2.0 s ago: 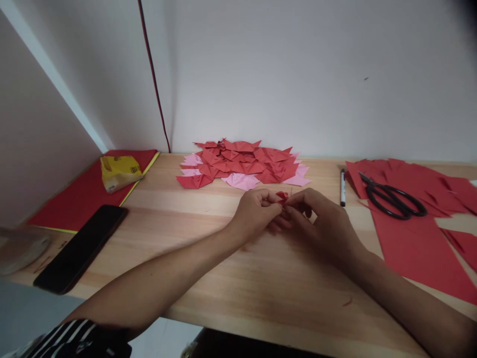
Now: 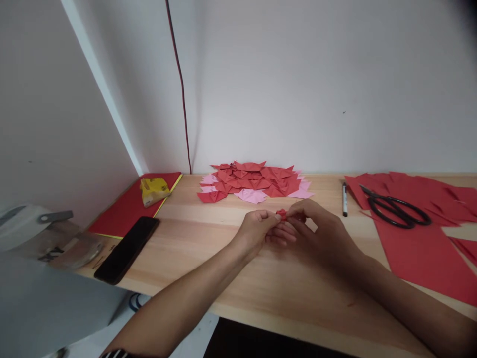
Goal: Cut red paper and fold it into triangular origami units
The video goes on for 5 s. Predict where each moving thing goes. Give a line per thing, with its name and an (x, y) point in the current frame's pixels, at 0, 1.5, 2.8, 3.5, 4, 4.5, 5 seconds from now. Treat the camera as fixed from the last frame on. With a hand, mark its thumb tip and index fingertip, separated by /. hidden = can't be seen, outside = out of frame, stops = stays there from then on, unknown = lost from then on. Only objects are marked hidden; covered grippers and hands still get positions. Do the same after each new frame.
left hand: (285, 215)/(286, 224) (281, 215)/(283, 223) (283, 222)/(282, 228) stops
right hand: (294, 218)/(288, 217) (289, 216)/(289, 226) (285, 222)/(292, 232) (288, 220)/(288, 230) stops

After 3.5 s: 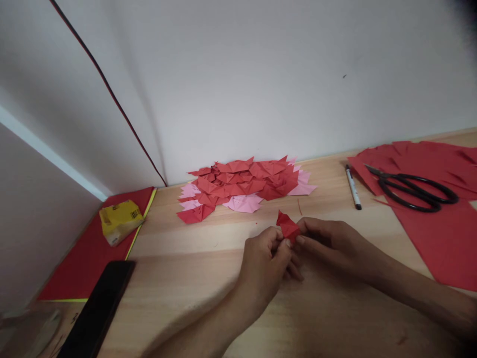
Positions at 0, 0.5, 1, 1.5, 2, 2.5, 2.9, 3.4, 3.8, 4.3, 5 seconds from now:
small folded red paper unit: (288, 226) (288, 226) (288, 226) (288, 226) (290, 225) (290, 223) (290, 221) (291, 225) (292, 225) stops
left hand: (291, 243)/(293, 250) (291, 244)/(294, 250) (289, 245)/(291, 250) (290, 244)/(290, 249) (289, 244)/(290, 250) (289, 243)/(288, 246) (286, 241)/(285, 245) (294, 238)/(287, 244) (291, 242)/(286, 243) (291, 235)/(279, 229) (278, 229)/(271, 229)
right hand: (296, 238)/(298, 249) (296, 239)/(299, 250) (295, 239)/(300, 250) (297, 243)/(299, 253) (296, 244)/(297, 249) (294, 239)/(296, 246) (296, 239)/(296, 248) (295, 242)/(295, 252) (301, 235)/(299, 240) (299, 227)/(298, 231) (297, 227)/(300, 234)

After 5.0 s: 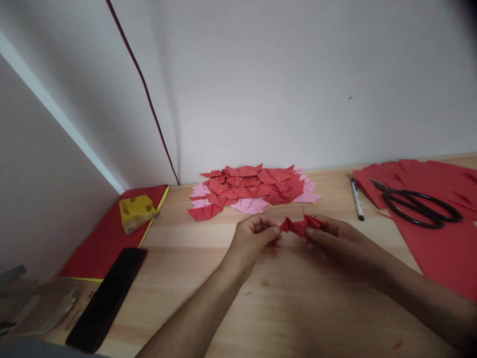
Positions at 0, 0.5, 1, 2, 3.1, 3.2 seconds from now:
small folded red paper unit: (299, 227) (297, 226) (297, 230) (291, 229) (289, 232) (289, 233)
left hand: (282, 229)/(276, 229) (276, 219)/(268, 221) (289, 233)/(282, 219) (279, 228)/(276, 222) (271, 231)/(273, 226) (268, 231)/(270, 229)
right hand: (300, 228)/(303, 237) (300, 230)/(304, 244) (298, 238)/(301, 244) (305, 226)/(307, 234) stops

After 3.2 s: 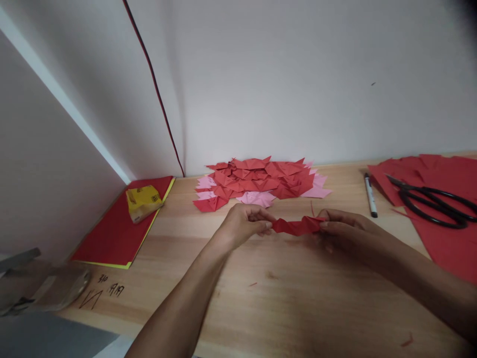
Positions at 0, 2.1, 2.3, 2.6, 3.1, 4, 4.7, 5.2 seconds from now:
white pen with black ends: (370, 195) hidden hidden hidden hidden (357, 246) stops
left hand: (275, 225)/(277, 222) (288, 235)/(291, 234) (288, 234)/(291, 234) (288, 235)/(290, 233) (287, 234)/(290, 233) (288, 234)/(291, 234) stops

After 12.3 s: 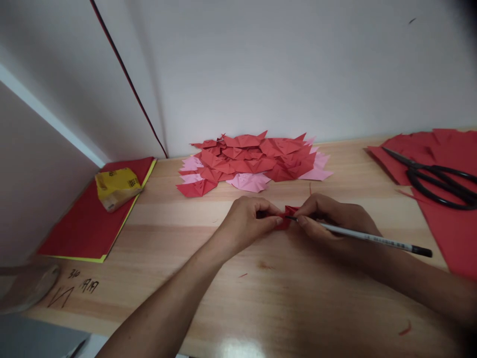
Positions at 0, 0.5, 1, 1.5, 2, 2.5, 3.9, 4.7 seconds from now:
white pen with black ends: (360, 235) (360, 235) (360, 236) (360, 234) (361, 235) (376, 231) (369, 234) (368, 234)
right hand: (299, 220)/(302, 226) (299, 220)/(302, 226) (300, 220)/(303, 226) (300, 220)/(302, 225) (299, 219)/(302, 226) (311, 213)/(308, 215) (306, 217)/(303, 221) (307, 217)/(303, 221)

